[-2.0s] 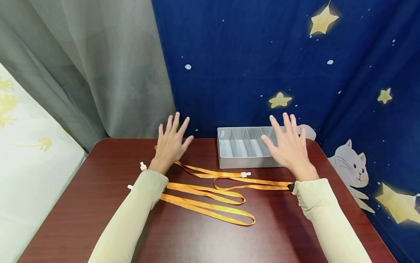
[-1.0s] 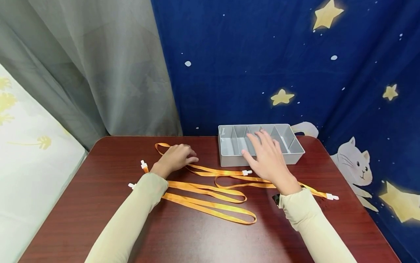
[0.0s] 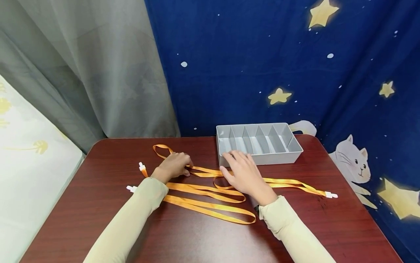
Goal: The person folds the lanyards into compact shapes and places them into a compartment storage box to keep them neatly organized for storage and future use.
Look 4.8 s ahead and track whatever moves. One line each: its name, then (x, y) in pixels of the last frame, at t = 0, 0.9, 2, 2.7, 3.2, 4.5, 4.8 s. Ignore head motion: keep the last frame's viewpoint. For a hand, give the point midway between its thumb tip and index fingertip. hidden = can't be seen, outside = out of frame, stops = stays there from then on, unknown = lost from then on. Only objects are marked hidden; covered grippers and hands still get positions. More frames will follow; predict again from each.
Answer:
orange lanyard with white clip: (197, 171) (198, 170) (203, 157) (208, 150) (211, 147) stops
left hand: (187, 172) (188, 169) (191, 154) (198, 141) (203, 134) (211, 127) (211, 127)
right hand: (217, 161) (210, 173) (208, 166) (207, 159) (211, 156) (202, 156) (201, 160)

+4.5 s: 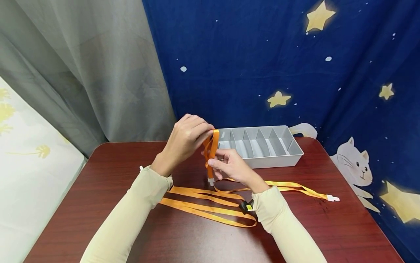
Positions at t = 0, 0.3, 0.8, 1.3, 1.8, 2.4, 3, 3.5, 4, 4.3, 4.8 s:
left hand: (210, 130) (210, 131) (208, 129) (205, 126) (209, 127) (209, 128) (207, 126) (208, 124) (204, 120) (199, 115) (199, 118)
right hand: (201, 160) (200, 163) (207, 167) (210, 158) (209, 157) (205, 157) (205, 157) (208, 152) (209, 157) (210, 160) (215, 152)

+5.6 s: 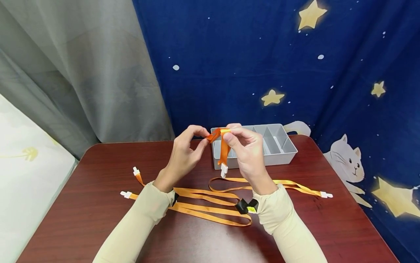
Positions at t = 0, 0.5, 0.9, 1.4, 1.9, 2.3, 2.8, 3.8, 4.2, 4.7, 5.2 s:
left hand: (204, 136) (211, 143) (214, 145) (217, 149) (219, 155) (221, 156) (217, 153) (215, 147) (214, 149) (214, 150) (216, 152)
right hand: (220, 134) (226, 129) (225, 128) (224, 123) (223, 121) (223, 121) (223, 122) (222, 132) (221, 131) (224, 130) (228, 135)

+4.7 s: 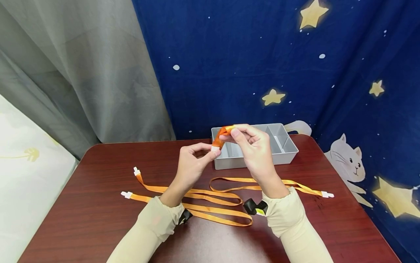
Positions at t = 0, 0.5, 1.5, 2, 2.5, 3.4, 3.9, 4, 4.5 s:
orange lanyard with white clip: (222, 135) (224, 137) (226, 144) (227, 146) (225, 147) (222, 145) (225, 145) (227, 145) (224, 143)
right hand: (225, 130) (229, 135) (225, 156) (225, 160) (223, 159) (219, 156) (223, 149) (226, 149) (244, 145)

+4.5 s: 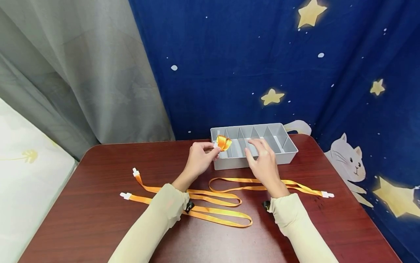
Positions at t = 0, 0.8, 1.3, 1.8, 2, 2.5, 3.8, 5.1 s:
left hand: (216, 149) (215, 147) (214, 150) (215, 147) (216, 147) (218, 146) (230, 150) (242, 184)
right hand: (243, 145) (255, 151) (255, 153) (254, 153) (254, 153) (255, 153) (255, 153) (259, 180)

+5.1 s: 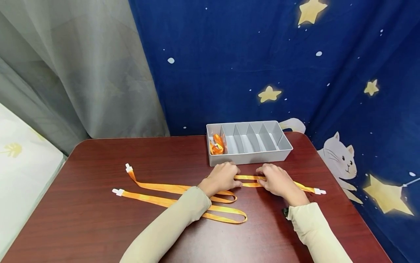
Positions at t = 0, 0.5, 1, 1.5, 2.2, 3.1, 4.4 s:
orange lanyard with white clip: (257, 181) (259, 181) (259, 180) (259, 180) (258, 181) (259, 175) (254, 158)
left hand: (237, 181) (234, 183) (232, 183) (233, 182) (233, 182) (233, 182) (245, 174)
right hand: (254, 177) (257, 182) (258, 181) (258, 182) (259, 182) (258, 176) (254, 154)

